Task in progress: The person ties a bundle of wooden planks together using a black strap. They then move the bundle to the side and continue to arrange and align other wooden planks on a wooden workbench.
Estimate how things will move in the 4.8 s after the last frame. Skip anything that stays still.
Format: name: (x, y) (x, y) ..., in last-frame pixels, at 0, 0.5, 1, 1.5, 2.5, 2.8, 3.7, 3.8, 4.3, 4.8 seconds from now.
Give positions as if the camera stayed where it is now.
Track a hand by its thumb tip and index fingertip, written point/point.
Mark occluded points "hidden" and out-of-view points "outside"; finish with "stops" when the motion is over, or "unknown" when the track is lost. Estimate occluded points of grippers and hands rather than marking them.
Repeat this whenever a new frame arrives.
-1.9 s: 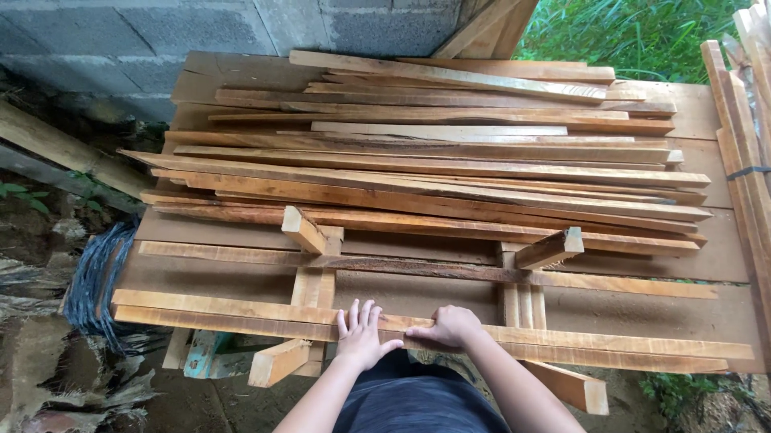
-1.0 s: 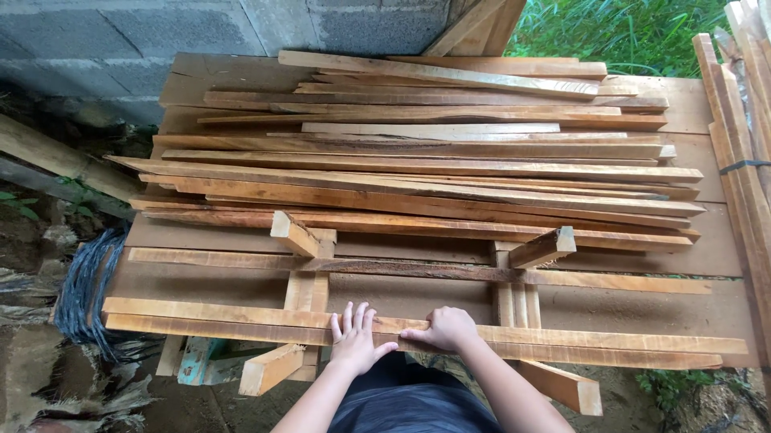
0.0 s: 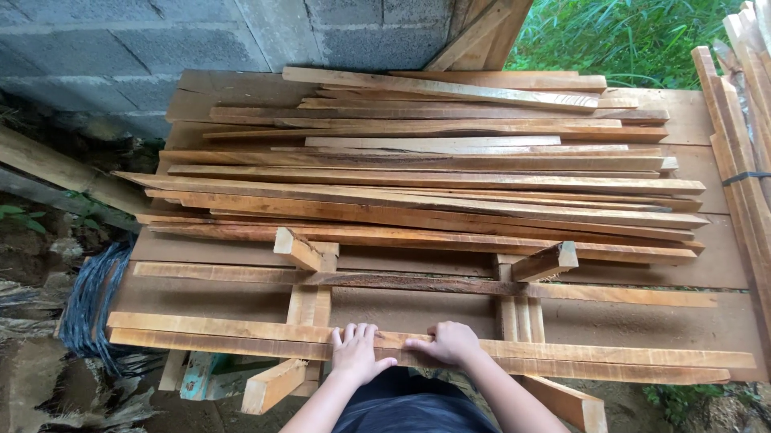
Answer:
long tan wooden plank: (434, 178) (434, 178) (434, 178) (434, 178) (419, 200) (418, 205) (422, 321) (423, 321) (426, 327) (424, 332)
long pale pointed wooden plank: (414, 201) (414, 201) (399, 204) (406, 247) stops
orange-brown wooden plank: (422, 215) (422, 215) (408, 222) (428, 232) stops
left hand: (395, 360)/(370, 330) (408, 296)/(399, 290) (383, 226)/(373, 196) (379, 198)/(374, 188) (368, 209)/(362, 198) (366, 218)/(365, 198) (377, 326)/(370, 305) (378, 327)/(368, 305) (397, 371)/(392, 343) (393, 372)/(392, 344)
right hand: (404, 345)/(440, 352) (432, 258)/(437, 258) (442, 232)/(455, 203) (442, 195)/(453, 182) (459, 206)/(461, 187) (469, 223)/(487, 198) (441, 333)/(452, 315) (437, 333)/(450, 313) (427, 326)/(443, 325) (423, 339)/(445, 333)

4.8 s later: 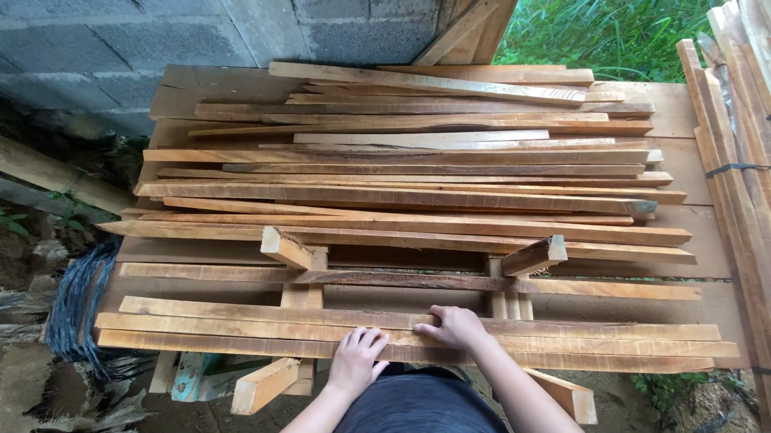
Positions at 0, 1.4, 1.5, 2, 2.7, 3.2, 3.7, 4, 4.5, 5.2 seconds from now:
left hand: (386, 361)/(385, 334) (387, 361)/(384, 334) (386, 361)/(384, 335) (387, 360)/(385, 333) (385, 361)/(385, 334) (386, 360)/(384, 334) (386, 359)/(383, 334) (385, 359)/(383, 334) (396, 345)/(379, 307) (394, 253)/(390, 260)
right hand: (415, 328)/(437, 321) (411, 322)/(418, 305) (412, 316)/(416, 302) (408, 321)/(418, 306) (398, 322)/(413, 309) (397, 336)/(417, 314) (396, 335)/(418, 316) (395, 334)/(419, 319) (394, 335)/(418, 321) (416, 238)/(420, 234)

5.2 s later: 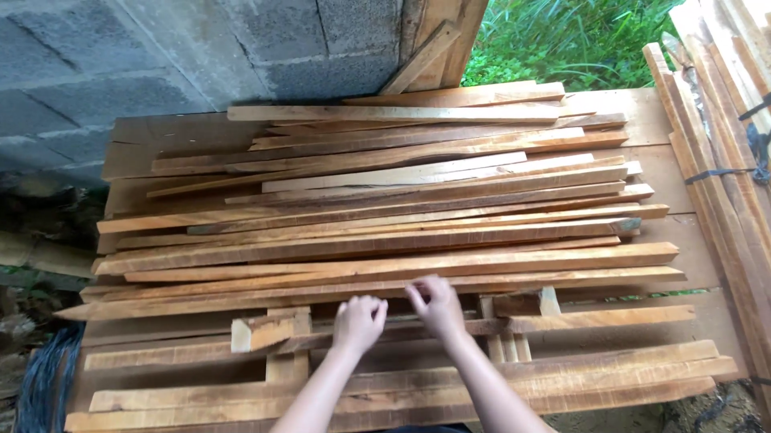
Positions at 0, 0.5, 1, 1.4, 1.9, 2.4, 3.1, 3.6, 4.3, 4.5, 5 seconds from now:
wooden plank with greenish pointed tip: (373, 243) (370, 231) (388, 247) (398, 274) (407, 391) (418, 363) (422, 361) (423, 364) stops
left hand: (385, 306)/(382, 312) (355, 254)/(346, 231) (353, 259)/(349, 247) (400, 282)/(399, 258) (407, 388)/(385, 382) (394, 370)/(379, 354) (400, 424)/(389, 370) (391, 418)/(389, 374) stops
right hand: (407, 291)/(411, 285) (419, 244)/(429, 221) (431, 255)/(438, 239) (429, 283)/(433, 252) (426, 395)/(448, 375) (414, 371)/(428, 349) (415, 364)/(424, 344) (416, 364)/(429, 347) (419, 355)/(430, 351) (418, 355)/(424, 347) (410, 365)/(421, 345)

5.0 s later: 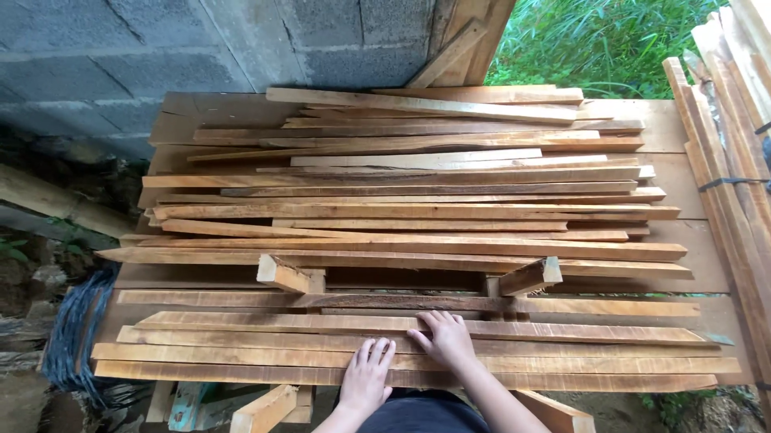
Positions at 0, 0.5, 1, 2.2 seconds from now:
wooden plank with dark bark middle: (407, 302) (407, 302) (409, 303) (416, 337)
left hand: (386, 385)/(390, 343) (389, 386)/(389, 343) (400, 321)/(392, 304) (398, 350)/(380, 328)
right hand: (409, 332)/(420, 316) (412, 329)/(419, 312) (415, 315)/(420, 313) (427, 348)/(448, 336)

